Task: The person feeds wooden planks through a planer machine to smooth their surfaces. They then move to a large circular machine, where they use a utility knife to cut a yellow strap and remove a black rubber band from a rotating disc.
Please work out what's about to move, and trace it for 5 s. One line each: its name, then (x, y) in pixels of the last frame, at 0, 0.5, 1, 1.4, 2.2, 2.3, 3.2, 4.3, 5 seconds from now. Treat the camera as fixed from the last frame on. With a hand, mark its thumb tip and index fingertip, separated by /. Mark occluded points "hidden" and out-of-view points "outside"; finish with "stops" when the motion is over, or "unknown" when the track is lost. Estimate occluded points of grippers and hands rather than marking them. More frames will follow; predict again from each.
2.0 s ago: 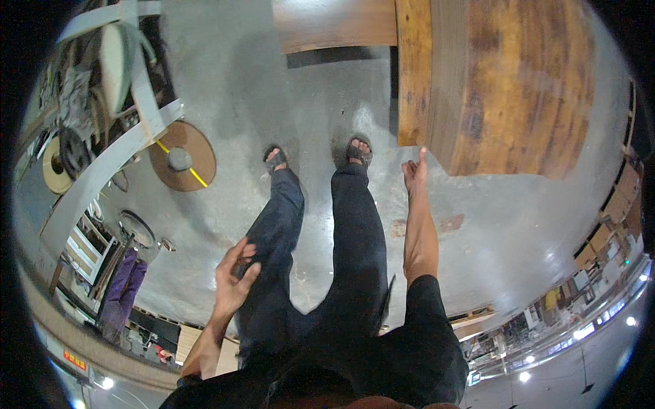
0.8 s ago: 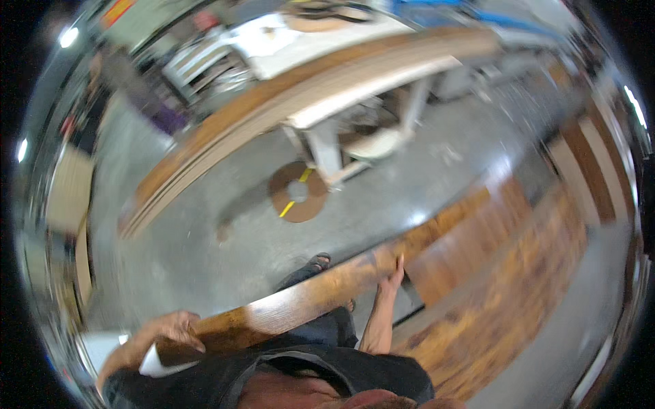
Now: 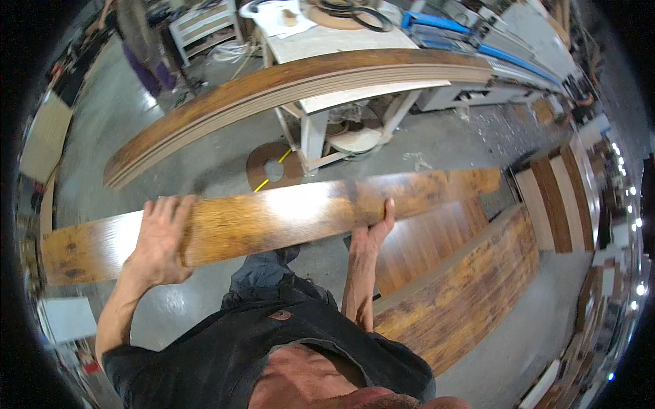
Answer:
long brown wood-grain plank: (292, 213) (344, 90) (332, 78) (335, 81) (362, 60) (376, 60) (419, 56) (409, 50) (399, 55)
left hand: (188, 261)/(189, 197) (171, 170)/(180, 120) (182, 153)/(191, 108) (182, 156)/(189, 112) (322, 90)/(325, 47) (362, 81)/(358, 46) (373, 59)/(376, 36) (379, 53)/(377, 39) (441, 55)/(439, 48)
right hand: (392, 201)/(382, 188) (357, 91)/(356, 88) (338, 75)/(334, 80) (329, 84)/(320, 100) (338, 94)/(331, 106) (360, 95)/(353, 103) (488, 68)/(491, 72) (466, 61)/(471, 66) (466, 60)/(473, 65)

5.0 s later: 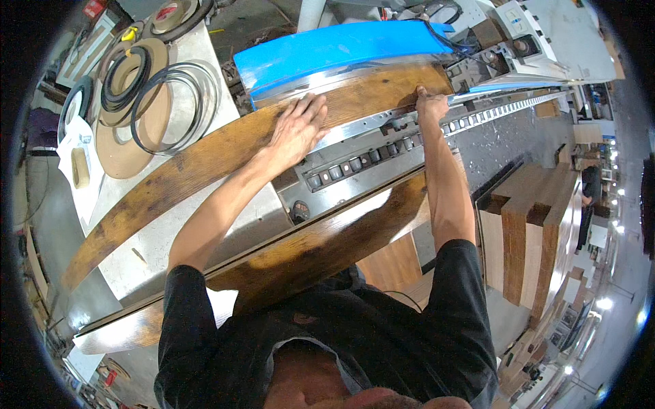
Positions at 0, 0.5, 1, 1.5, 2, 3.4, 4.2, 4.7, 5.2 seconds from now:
long brown wood-grain plank: (233, 145) (261, 134) (299, 115) (309, 109) (301, 114) (367, 95) (384, 95) (400, 85) (423, 83)
left hand: (323, 135)/(322, 109) (359, 123)/(357, 98) (406, 107)/(403, 83) (349, 120)/(353, 93) (397, 106)/(398, 85) (369, 116)/(369, 90) (324, 133)/(331, 105) (381, 113)/(383, 89) (390, 111)/(403, 88)
right hand: (418, 88)/(430, 99) (434, 88)/(443, 97) (429, 86)/(429, 83) (420, 100)/(418, 100) (423, 90)/(421, 87) (419, 101)/(417, 101) (428, 193)/(425, 149) (416, 108)/(421, 91) (463, 120)/(454, 110)

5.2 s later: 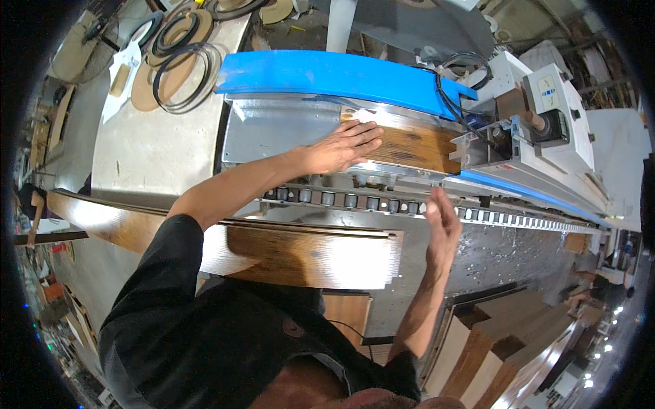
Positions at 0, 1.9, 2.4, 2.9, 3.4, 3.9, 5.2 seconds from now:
left hand: (364, 162)/(386, 142) (147, 246)/(147, 234) (126, 261)/(124, 253) (143, 287)/(137, 279) (123, 277)/(122, 271) (95, 278)/(95, 274) (54, 199)/(56, 196)
right hand: (433, 203)/(440, 192) (177, 283)/(172, 258) (150, 304)/(148, 291) (158, 294)/(160, 290) (134, 281)/(140, 280) (108, 279)/(110, 278) (72, 214)/(75, 209)

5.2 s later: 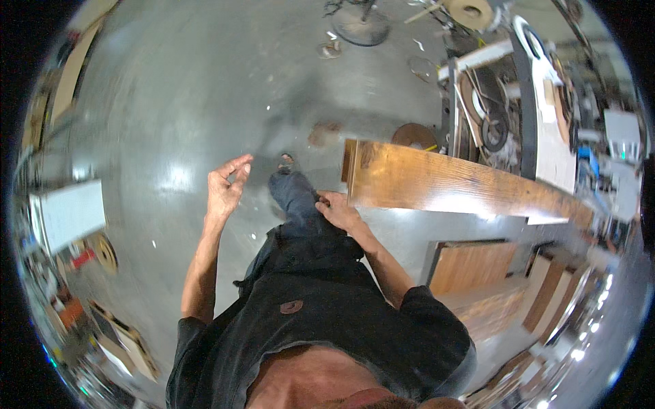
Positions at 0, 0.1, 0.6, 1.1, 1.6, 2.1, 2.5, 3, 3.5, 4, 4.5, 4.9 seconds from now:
brown edge-banding roll with yellow straps: (414, 138) (414, 138) (414, 138) (414, 138) (414, 138) (414, 138) (414, 154) (402, 143) (404, 142) (427, 114) (460, 60) (494, 17)
left hand: (248, 168)/(250, 159) (255, 144)/(258, 136) (253, 99)/(258, 96) (312, 25)/(316, 26) (372, 47)/(367, 51) (389, 95)/(389, 98) (405, 94)/(399, 98) (404, 101)/(399, 104) (395, 104)/(390, 108) (362, 90)/(363, 94) (391, 63)/(389, 69) (435, 28)/(438, 35)
right hand: (318, 205)/(318, 192) (305, 195)/(307, 183) (297, 117)/(305, 111) (329, 56)/(336, 59) (389, 78)/(385, 84) (401, 136)/(404, 143) (403, 140)/(404, 153) (389, 133)/(386, 141) (394, 131)/(388, 142) (430, 126)/(417, 124) (453, 69)/(434, 65) (493, 27)/(473, 27)

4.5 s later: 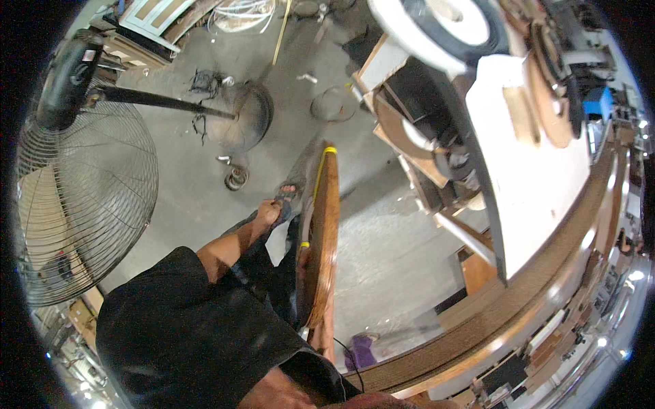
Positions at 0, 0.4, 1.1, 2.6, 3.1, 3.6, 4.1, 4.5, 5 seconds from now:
brown edge-banding roll with yellow straps: (319, 237) (275, 190) outside hidden hidden outside outside outside hidden
left hand: (279, 202)/(283, 209) (269, 141)/(282, 141) (248, 37)/(264, 33) unknown
right hand: (321, 256)/(302, 259) (299, 214)/(278, 231) outside/(265, 8) unknown

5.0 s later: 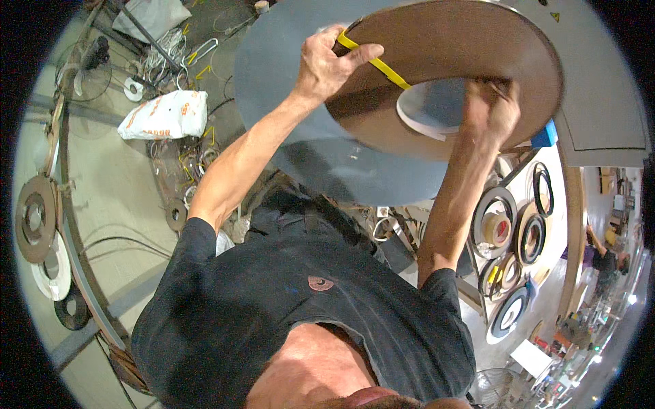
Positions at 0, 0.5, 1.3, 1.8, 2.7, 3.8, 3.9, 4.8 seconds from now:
brown edge-banding roll with yellow straps: (445, 84) (383, 61) (369, 62) (379, 65) stops
left hand: (383, 52)/(356, 47) (347, 12)/(329, 20) (225, 131)/(226, 122) (197, 102)/(201, 100) (207, 48)/(209, 51) (219, 20)/(223, 24) (219, 10)/(225, 19) (173, 37)/(167, 42)
right hand: (517, 84)/(506, 58) (425, 27)/(416, 33) (400, 120)/(418, 111) (423, 139)/(435, 139) (447, 11)/(464, 14) outside outside (356, 49)/(363, 68)

